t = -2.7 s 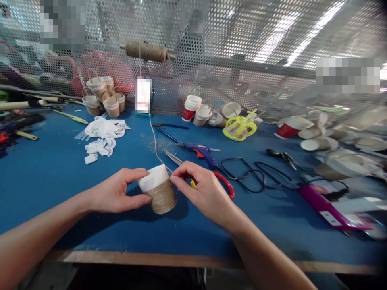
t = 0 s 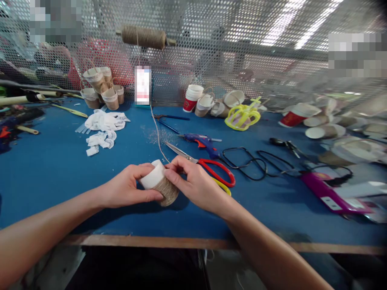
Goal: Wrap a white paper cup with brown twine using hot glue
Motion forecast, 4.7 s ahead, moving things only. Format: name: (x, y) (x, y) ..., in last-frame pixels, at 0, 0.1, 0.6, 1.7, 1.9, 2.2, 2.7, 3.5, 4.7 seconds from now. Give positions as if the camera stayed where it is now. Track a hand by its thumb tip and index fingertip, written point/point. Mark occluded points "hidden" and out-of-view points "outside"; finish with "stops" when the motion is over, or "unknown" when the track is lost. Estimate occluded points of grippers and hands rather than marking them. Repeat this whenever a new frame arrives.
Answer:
white paper cup wrapped in twine: (161, 183) (161, 182) (160, 176) (160, 167) (164, 183) (170, 201) (171, 188) (160, 162) (155, 157)
blue hot glue gun: (204, 142) (204, 142) (204, 142) (204, 142) (204, 142) (204, 142) (206, 142) (210, 142) (199, 172)
strand of brown twine: (160, 145) (159, 144) (160, 141) (157, 140) (157, 137) (146, 134) (136, 136) stops
left hand: (162, 194)/(162, 188) (162, 193)/(162, 185) (161, 182)/(161, 183) (154, 175)/(156, 176) (158, 183)/(161, 186) (163, 200)/(163, 201) (161, 190)/(165, 194) (153, 167)/(151, 173) (153, 164)/(153, 169)
right hand: (165, 170)/(170, 176) (165, 170)/(170, 175) (163, 170)/(173, 176) (176, 157)/(170, 155) (175, 154)/(172, 154) (150, 161)/(144, 163) (187, 133)/(187, 133) (196, 153)/(196, 155) (189, 178)/(191, 179)

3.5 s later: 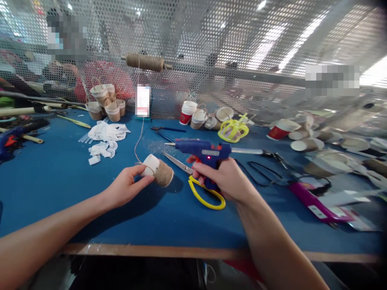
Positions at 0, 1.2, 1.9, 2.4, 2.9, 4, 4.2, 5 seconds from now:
blue hot glue gun: (203, 153) (195, 181) (197, 179) (198, 179) (198, 179) (200, 177) (202, 174) (203, 173)
right hand: (191, 163)/(191, 165) (185, 187)/(187, 188) (188, 185)/(190, 189) unknown

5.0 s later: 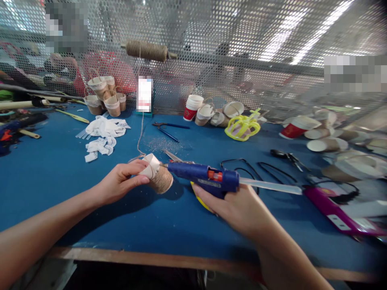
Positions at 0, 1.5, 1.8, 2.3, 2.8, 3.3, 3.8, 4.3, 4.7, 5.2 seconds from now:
white paper cup wrapped in twine: (157, 173) (158, 175) (160, 176) (157, 175) (158, 180) (160, 185) (161, 187) (163, 192) (162, 190) (167, 175)
blue hot glue gun: (207, 176) (208, 174) (205, 171) (208, 144) (207, 148) (205, 152) (204, 157) stops
strand of brown twine: (138, 142) (138, 142) (138, 142) (138, 142) (138, 142) (150, 147) (159, 151) (162, 150) (156, 151) (159, 146)
left hand: (150, 177)/(147, 187) (149, 179)/(147, 189) (151, 181)/(143, 191) (150, 178)/(151, 185) (153, 184)/(150, 190) (152, 184)/(153, 190) (152, 184)/(155, 191) (153, 192)/(150, 201) (153, 193)/(151, 202) (130, 143)/(126, 153)
right hand: (197, 184)/(205, 196) (198, 183)/(202, 191) (193, 182)/(200, 188) (204, 149)/(207, 156) (184, 146)/(185, 149) (167, 161)/(170, 166) (173, 164)/(177, 169) (170, 167)/(175, 173) (171, 165)/(174, 176) (178, 156)/(179, 165)

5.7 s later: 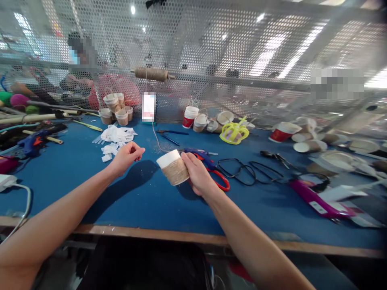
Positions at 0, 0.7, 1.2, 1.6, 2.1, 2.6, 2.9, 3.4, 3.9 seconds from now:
white paper cup wrapped in twine: (174, 168) (178, 166) (173, 169) (177, 170) (166, 176) (166, 177) (168, 179) (167, 177) (164, 177)
left hand: (144, 149)/(139, 155) (145, 158)/(145, 151) (149, 158)/(150, 150) (150, 159)/(150, 157) (169, 186)/(165, 176) (167, 186)/(163, 184) (167, 188)/(168, 182) (167, 188)/(166, 182) (165, 180)/(163, 182)
right hand: (180, 152)/(182, 163) (184, 150)/(185, 160) (182, 153)/(184, 161) (185, 152)/(184, 162) (174, 161)/(174, 167) (173, 163)/(173, 168) (174, 162)/(175, 168) (173, 164)/(174, 169) (169, 166)/(170, 170)

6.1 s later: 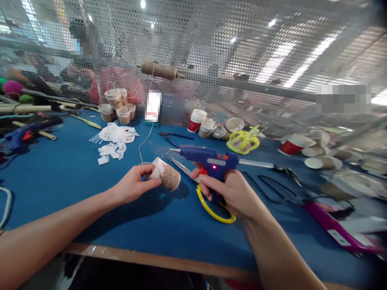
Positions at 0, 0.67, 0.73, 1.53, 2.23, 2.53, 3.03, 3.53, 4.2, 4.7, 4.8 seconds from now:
blue hot glue gun: (210, 161) (202, 186) (202, 186) (201, 191) (208, 187) (211, 185) (214, 184) (212, 185) (209, 192) (218, 184) (218, 184)
right hand: (197, 175)/(194, 176) (192, 189)/(191, 193) (191, 190)/(190, 194) (192, 195)/(193, 196) (199, 187)/(197, 193) (201, 185)/(198, 192) (204, 186)/(200, 191) (204, 185)/(200, 193) (198, 192)/(197, 201) (206, 188)/(202, 193) (206, 187)/(201, 193)

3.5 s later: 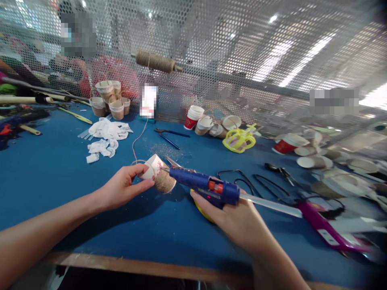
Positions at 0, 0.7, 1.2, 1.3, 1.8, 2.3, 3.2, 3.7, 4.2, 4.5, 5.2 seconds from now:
blue hot glue gun: (207, 186) (203, 193) (213, 184) (213, 184) (207, 191) (203, 193) (213, 182) (213, 184) (214, 185) (212, 188) (207, 193)
right hand: (199, 186)/(194, 194) (193, 193)/(191, 203) (201, 189)/(197, 194) (201, 189)/(195, 195) (196, 191)/(193, 196) (192, 195)/(191, 201) (199, 186)/(197, 189) (200, 191)/(193, 191) (200, 190)/(196, 193) (198, 192)/(196, 195) (194, 195)/(192, 197)

